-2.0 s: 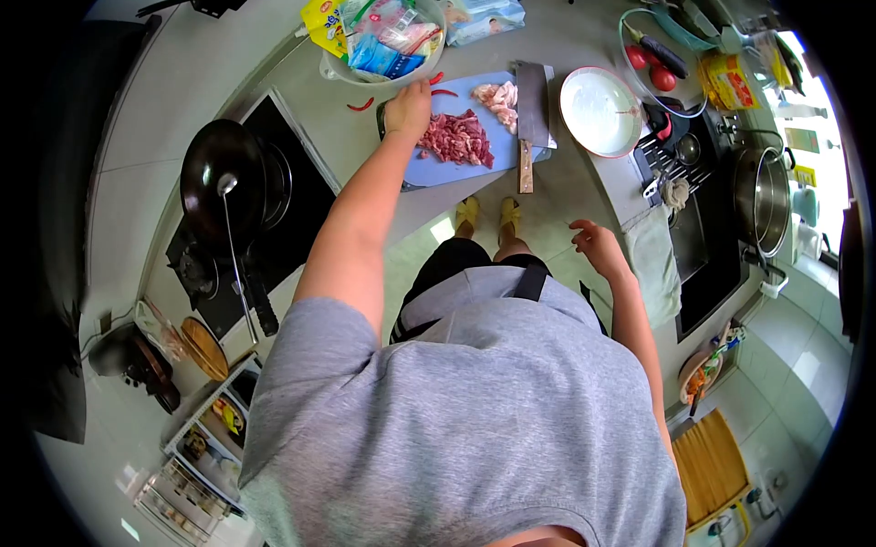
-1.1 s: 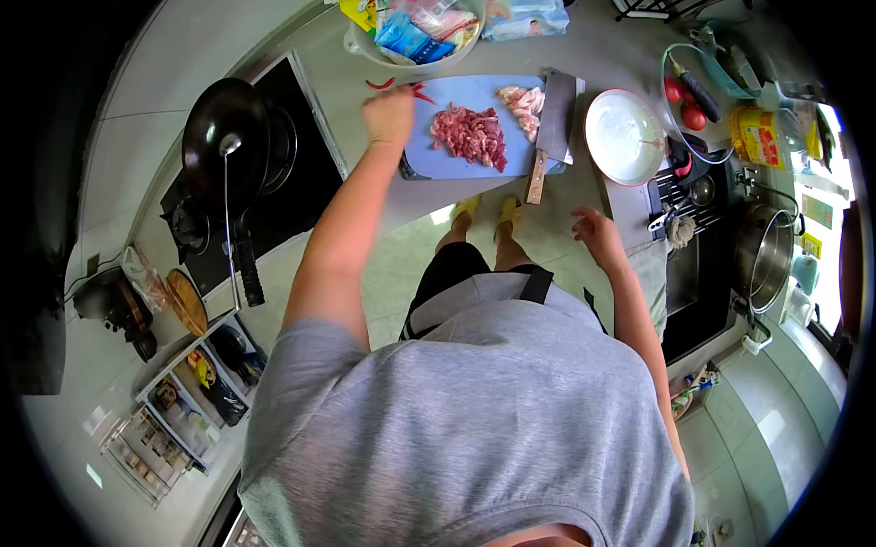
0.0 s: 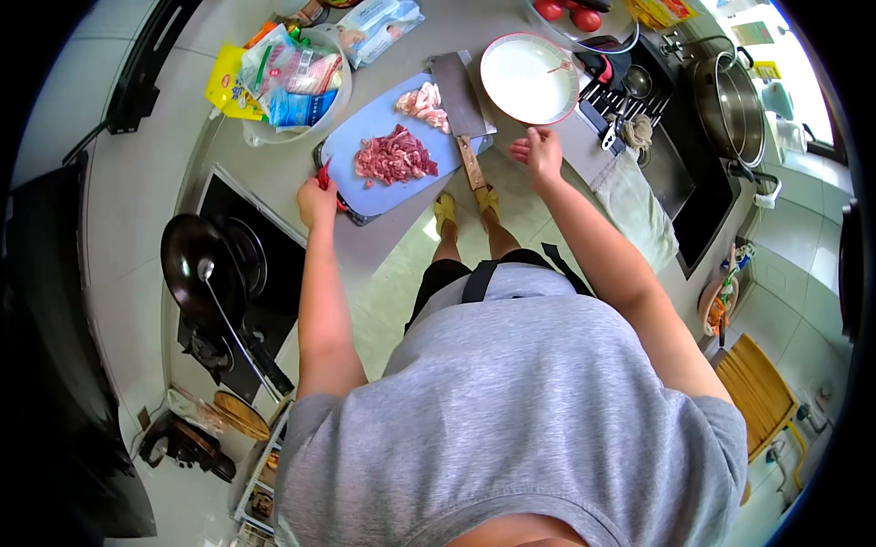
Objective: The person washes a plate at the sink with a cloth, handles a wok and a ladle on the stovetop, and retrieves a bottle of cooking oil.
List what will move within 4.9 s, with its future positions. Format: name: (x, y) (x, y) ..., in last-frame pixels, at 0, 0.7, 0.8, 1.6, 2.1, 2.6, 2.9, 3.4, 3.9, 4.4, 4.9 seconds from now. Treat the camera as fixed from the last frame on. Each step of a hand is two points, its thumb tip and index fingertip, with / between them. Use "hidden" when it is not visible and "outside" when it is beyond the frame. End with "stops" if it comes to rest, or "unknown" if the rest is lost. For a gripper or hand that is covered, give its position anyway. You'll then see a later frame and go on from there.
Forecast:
white plate with red rim: (530, 79) (537, 91) (541, 103) (653, 180) (626, 192) (637, 169) (646, 158) (657, 145) (713, 128) (792, 76) hidden
small beige dishcloth: (638, 131) (638, 131) (638, 131) (638, 131) (638, 131) (638, 136) (644, 130) (732, 138) (783, 151) hidden hidden
left hand: (334, 181)/(324, 188) (339, 182)/(336, 174) (367, 174)/(366, 166) (620, 208)/(623, 193) (613, 238)/(605, 221) (623, 211)/(610, 192) (633, 195)/(618, 173) (642, 174)/(629, 154) (699, 148)/(687, 131) (785, 81)/(779, 77) unknown
right hand: (529, 129)/(531, 130) (553, 131)/(547, 125) (560, 144)/(553, 137) (668, 217)/(658, 206) (665, 150)/(661, 139) (662, 139)/(657, 133) (667, 129)/(665, 129) (762, 151)/(752, 136) (802, 158)/(799, 146) unknown

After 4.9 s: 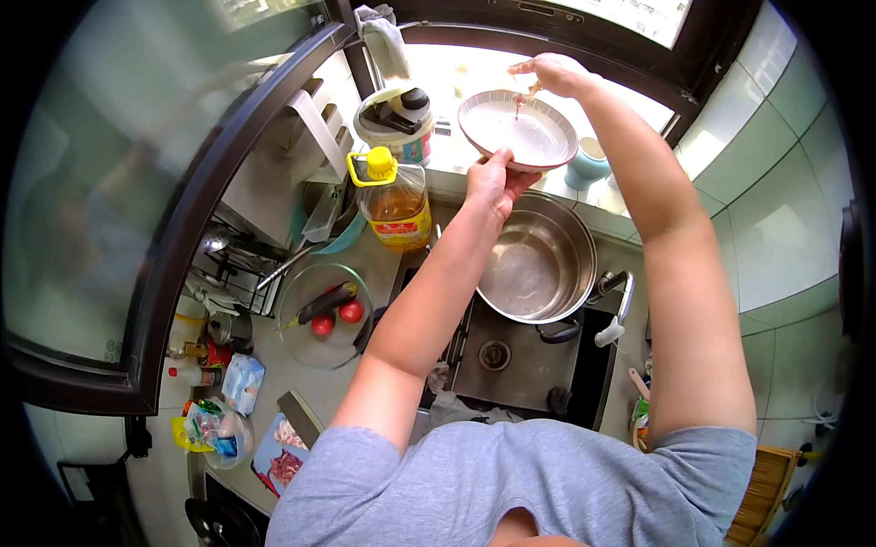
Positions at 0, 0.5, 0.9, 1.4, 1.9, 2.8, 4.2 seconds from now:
white plate with red rim: (517, 130) (516, 124) (504, 196) (527, 416) (571, 367) (566, 371) (542, 396)
small beige dishcloth: (534, 85) (528, 71) (693, 219) (625, 339) (617, 287) (626, 312) (532, 419)
left hand: (507, 150)/(511, 150) (502, 143)/(510, 146) (484, 234)/(493, 222) (491, 442)/(496, 425) (548, 392)/(551, 380) (545, 394)/(548, 383) (514, 399)/(523, 401)
right hand: (531, 77)/(513, 71) (535, 84)/(513, 62) (692, 214)/(680, 195) (631, 316)/(635, 308) (620, 273)/(620, 265) (629, 306)/(632, 296) (537, 431)/(527, 415)

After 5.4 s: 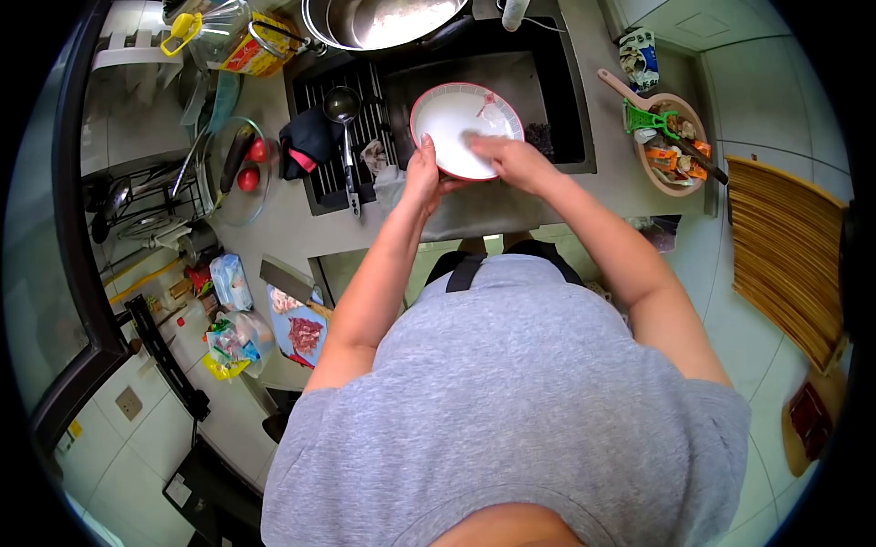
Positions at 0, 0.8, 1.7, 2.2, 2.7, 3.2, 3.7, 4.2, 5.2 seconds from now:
white plate with red rim: (467, 131) (454, 138) (461, 130) (456, 124) (441, 121) (426, 126) (427, 130) (413, 134) (413, 122)
small beige dishcloth: (475, 142) (453, 120) (492, 124) (486, 138) (463, 153) (471, 143) (473, 134) (449, 148) (465, 133)
left hand: (424, 134)/(451, 142) (417, 143)/(433, 147) (407, 133)/(430, 136) (452, 168)/(441, 141) (451, 169)/(435, 142) (447, 174)/(424, 150) (433, 186)/(418, 156) (426, 187)/(417, 160) (423, 177)/(407, 148)
right hand: (485, 159)/(468, 148) (441, 146)/(437, 125) (494, 115)/(500, 91) (482, 142)/(500, 134) (470, 147)/(482, 142) (464, 150)/(478, 143) (461, 147)/(472, 136) (454, 142)/(463, 133) (449, 142)/(451, 139)

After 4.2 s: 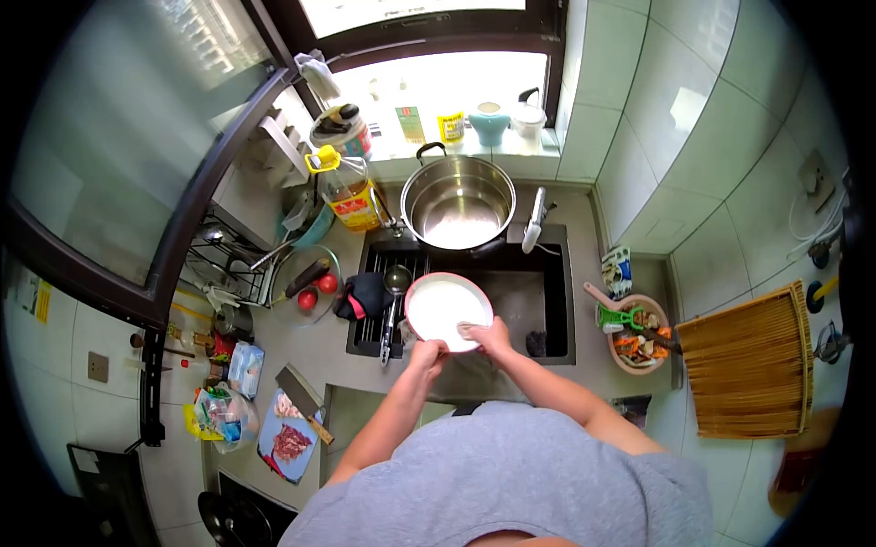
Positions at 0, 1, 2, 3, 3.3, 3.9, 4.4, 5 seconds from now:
white plate with red rim: (449, 312) (452, 303) (459, 315) (473, 308) (486, 313) (468, 313) (469, 314) (480, 315)
small beige dishcloth: (469, 330) (483, 320) (467, 314) hidden hidden (467, 309) (475, 285) (505, 299)
left hand: (449, 348)/(447, 330) (449, 339)/(443, 318) (427, 314)/(442, 318) (433, 293)/(449, 299) (454, 313)/(465, 310) (462, 312)/(459, 304) (463, 314)/(461, 305) (479, 325)/(476, 316)
right hand: (474, 326)/(481, 321) (471, 323)/(473, 322) (475, 331)/(464, 316) (480, 318)/(481, 308) (515, 298)/(508, 296) (471, 306)/(466, 297) (476, 287)/(479, 282) (505, 283)/(505, 282)

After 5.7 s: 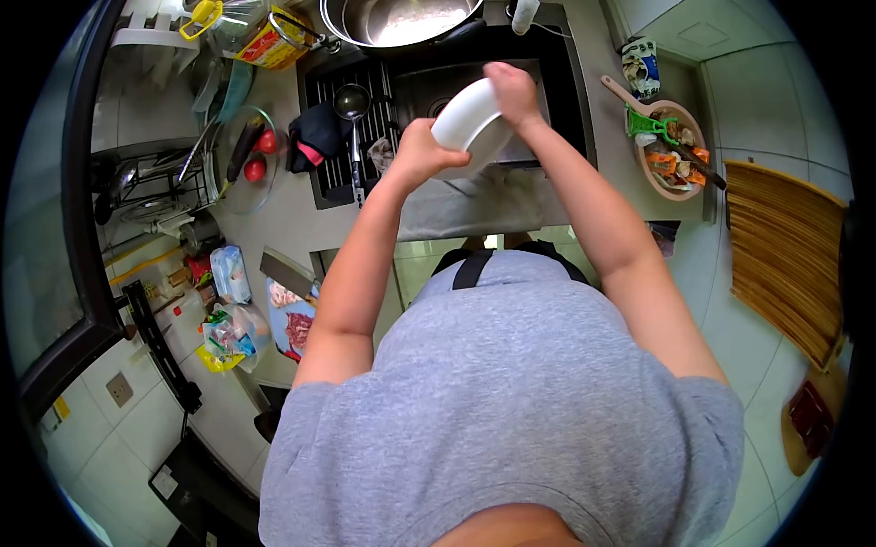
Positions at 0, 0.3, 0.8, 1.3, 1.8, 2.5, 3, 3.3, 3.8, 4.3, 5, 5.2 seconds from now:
white plate with red rim: (471, 123) (471, 115) (471, 124) (476, 116) (483, 108) (489, 119) (487, 114) (481, 123) (488, 119) (480, 108) (485, 113) (489, 120)
left hand: (470, 157)/(461, 142) (476, 146)/(465, 134) (470, 164)/(460, 146) (478, 150)/(466, 133) (486, 144)/(474, 125) (487, 155)/(478, 133) (487, 150)/(476, 134) (479, 158)/(468, 143) (480, 163)/(469, 145) (475, 151)/(465, 136) (478, 161)/(470, 142) (486, 147)/(475, 125)
right hand: (487, 72)/(483, 79) (484, 71)/(470, 70) (499, 76)/(486, 82) (495, 70)/(481, 67) (466, 88)/(466, 76) (471, 81)/(466, 81) (502, 70)/(491, 75) (489, 77)/(488, 88) (504, 68)/(494, 79) (521, 68)/(505, 69) (513, 64)/(498, 73) (446, 100)/(446, 97)

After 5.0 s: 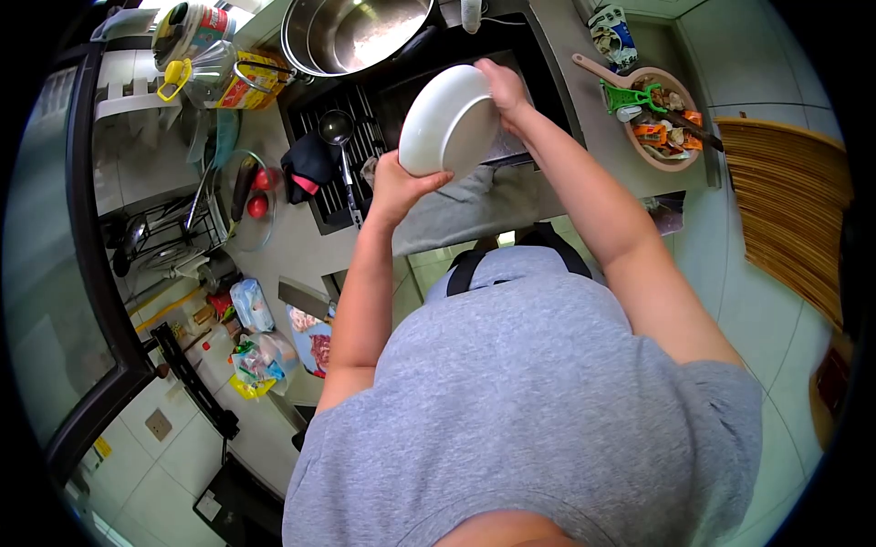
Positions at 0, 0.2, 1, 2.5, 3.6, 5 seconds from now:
small beige dishcloth: hidden hidden hidden hidden (407, 120) (509, 110)
left hand: (449, 172)/(439, 154) (454, 157)/(442, 136) (442, 145)/(424, 121) (404, 162)/(408, 133) (384, 154)/(407, 138) (454, 158)/(439, 125)
right hand: (472, 65)/(460, 77) (407, 118)/(407, 114) (430, 107)/(429, 66) (490, 119)/(486, 99) (435, 168)/(415, 143) (494, 128)/(500, 126)

